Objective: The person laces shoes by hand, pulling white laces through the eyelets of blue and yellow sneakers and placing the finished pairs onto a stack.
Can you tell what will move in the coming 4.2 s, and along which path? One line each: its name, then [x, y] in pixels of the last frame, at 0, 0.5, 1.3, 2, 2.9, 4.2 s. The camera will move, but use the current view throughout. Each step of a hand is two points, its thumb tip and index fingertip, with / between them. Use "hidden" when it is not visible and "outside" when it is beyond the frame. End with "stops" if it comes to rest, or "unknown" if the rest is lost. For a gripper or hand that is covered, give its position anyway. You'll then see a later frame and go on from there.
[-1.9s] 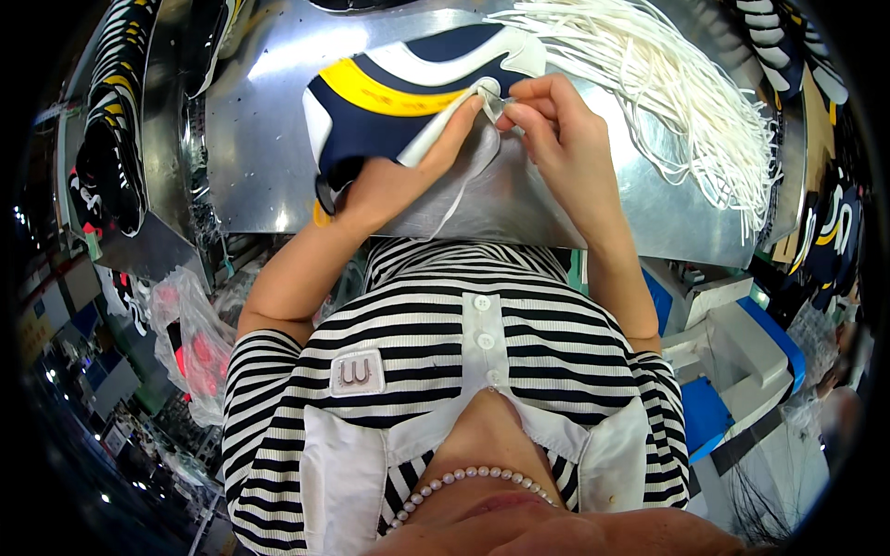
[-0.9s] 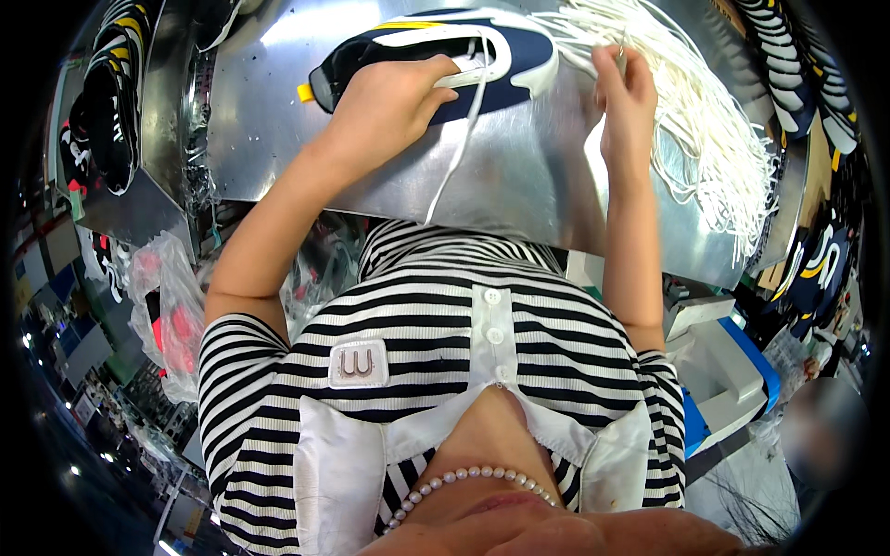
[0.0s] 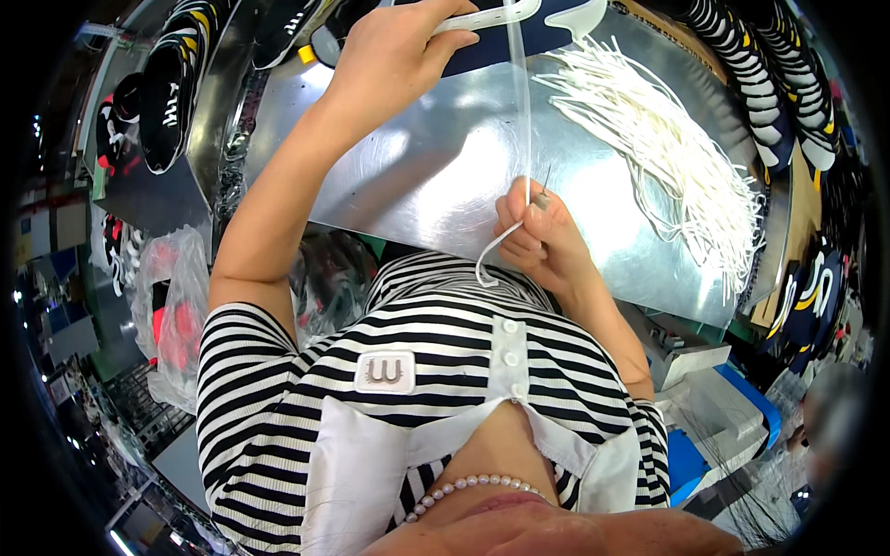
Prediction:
navy, white and yellow sneaker upper: [473, 25] [472, 52] [480, 141] [480, 149] [476, 140] [502, 163]
white shoelace: [527, 153] [536, 165] [525, 165] [527, 144] [510, 216] [321, 109]
small lacing awl: [541, 197] [593, 281] [554, 132] hidden [597, 144] [617, 181]
left hand: [473, 42]/[471, 15] [470, 53]/[480, 27] [509, 162]/[497, 152] [491, 169]/[500, 158] [492, 163]/[489, 166] [197, 76]/[194, 77]
right hand: [520, 209]/[509, 219] [563, 286]/[563, 277] [528, 124]/[534, 113] [517, 176]/[529, 176] [545, 152]/[583, 132] [584, 183]/[600, 166]

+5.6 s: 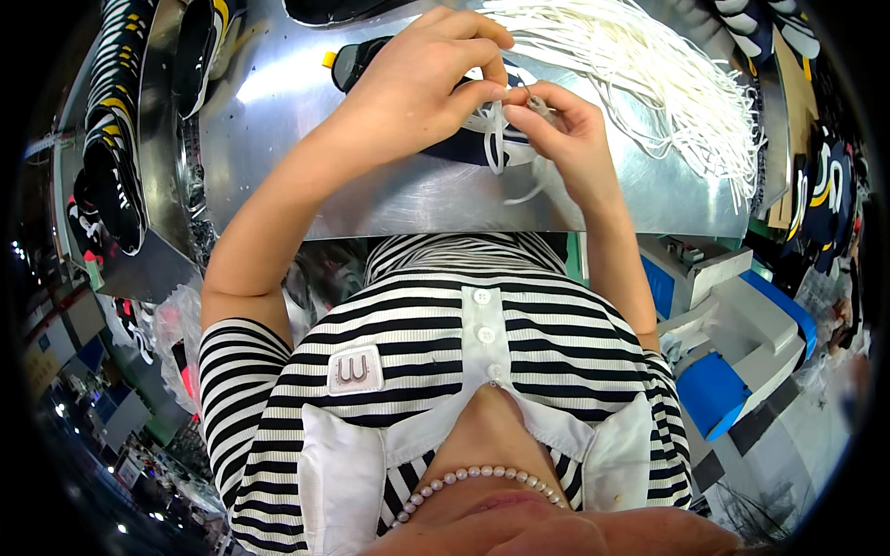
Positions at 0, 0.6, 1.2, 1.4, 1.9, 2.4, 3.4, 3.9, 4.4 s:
navy, white and yellow sneaker upper: [456, 108] [445, 115] [442, 110] [447, 106] [447, 108] [442, 114] [443, 126] stops
white shoelace: [496, 132] [496, 146] [493, 144] [492, 143] [506, 140] [503, 150] [496, 129] [483, 130] [482, 129]
small lacing awl: [538, 107] [524, 102] hidden hidden hidden hidden [533, 96] [534, 131] [534, 164]
left hand: [496, 89]/[489, 82] [478, 83]/[466, 105] [469, 107]/[457, 100] [466, 112]/[466, 114] [465, 107]/[464, 115] [470, 113]/[464, 96] [450, 159]/[446, 146] [452, 152]/[442, 135] [451, 163]/[442, 152]
right hand: [521, 102]/[508, 97] [491, 103]/[503, 86] [507, 115]/[511, 110] [501, 113]/[504, 104] [521, 63]/[513, 51] [485, 71]/[488, 63] [514, 103]/[518, 79] [488, 163]/[501, 146] [506, 169]/[523, 152]

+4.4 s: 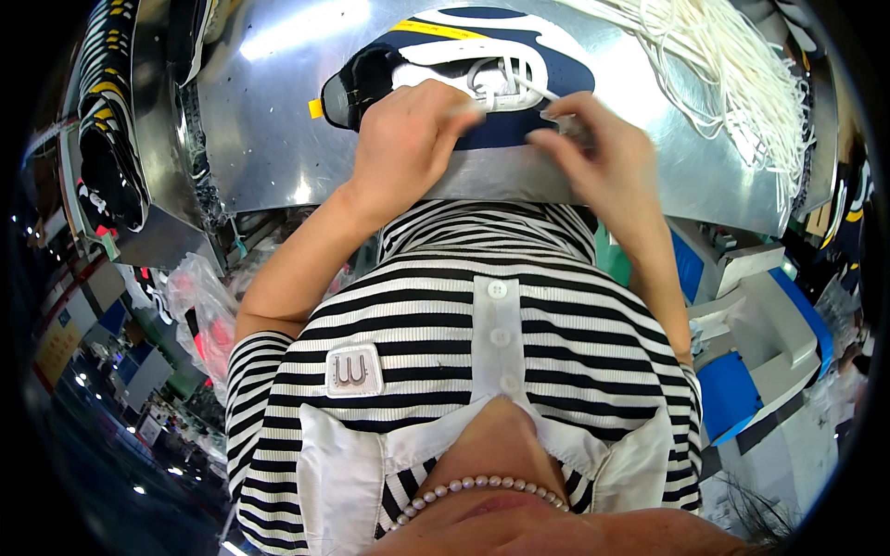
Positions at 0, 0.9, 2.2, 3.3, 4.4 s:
navy, white and yellow sneaker upper: [459, 78] [458, 99] [449, 84] [438, 24] [449, 45]
white shoelace: [509, 81] [515, 107] [489, 91] [475, 38] [507, 43]
small lacing awl: [570, 125] [536, 56] hidden [545, 209] [551, 27]
left hand: [472, 118]/[460, 106] [476, 132]/[464, 71] [445, 81]/[442, 42] [464, 41]/[454, 20] [494, 79]/[477, 50]
right hand: [537, 128]/[557, 110] [494, 64]/[489, 56] [516, 86]/[530, 61] [535, 213]/[532, 195] [516, 24]/[519, 13]

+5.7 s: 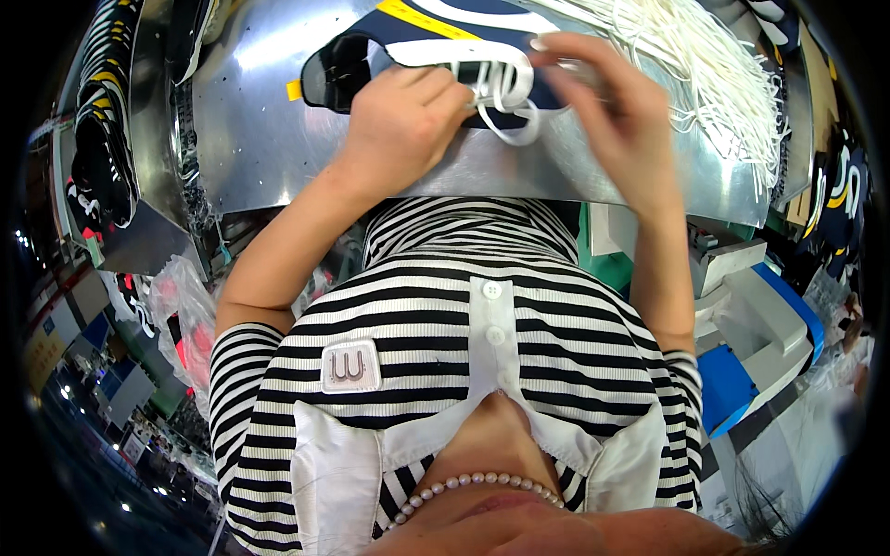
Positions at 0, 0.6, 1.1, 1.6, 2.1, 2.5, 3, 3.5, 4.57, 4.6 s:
navy, white and yellow sneaker upper: [434, 63] [429, 82] [451, 90] [433, 91] [421, 86] [420, 83] [421, 85] [437, 91] [449, 49] [449, 47]
white shoelace: [501, 95] [468, 114] [468, 110] [468, 103] [463, 88] [470, 84] [459, 87] [474, 93] [473, 53] [474, 54]
small lacing awl: [591, 76] [488, 62] [510, 77] [543, 103] [483, 39] [489, 42] [496, 45] [503, 48] [497, 114] [512, 125]
left hand: [461, 107]/[458, 99] [452, 114]/[453, 100] [464, 137]/[467, 121] [441, 75]/[421, 34] [449, 71]/[424, 37] [444, 76]/[421, 39] [417, 69]/[418, 37] [447, 85]/[436, 25] [442, 29]/[437, 1] [436, 40]/[432, 7]
right hand: [555, 81]/[550, 50] [467, 89]/[463, 69] unknown

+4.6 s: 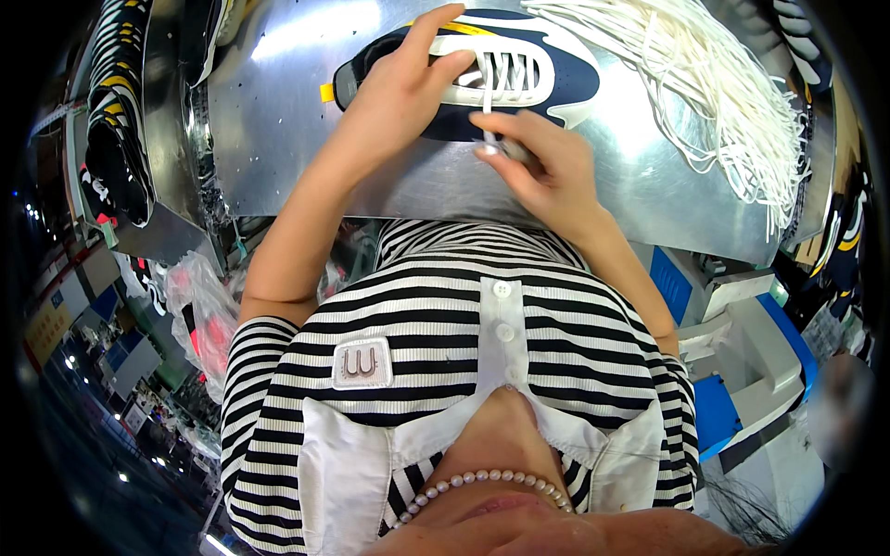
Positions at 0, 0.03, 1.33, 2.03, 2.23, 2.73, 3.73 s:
navy, white and yellow sneaker upper: [470, 75] [470, 75] [466, 81] [471, 113] [471, 115] [300, 90] hidden
white shoelace: [494, 83] [495, 85] [502, 80] [511, 120] [510, 126] [384, 106] hidden
small lacing awl: [515, 150] [528, 162] [509, 122] [571, 55] [572, 55] [522, 47] [436, 150]
left hand: [463, 55]/[459, 20] [457, 68]/[454, 28] [479, 121]/[468, 93] [454, 164]/[436, 145] [426, 159]/[424, 130] [244, 112]/[256, 82] outside
right hand: [488, 154]/[478, 130] [500, 155]/[493, 131] [503, 123]/[516, 124] [544, 57]/[554, 45] [553, 59]/[561, 48] [501, 53]/[507, 35] [387, 207]/[359, 186]

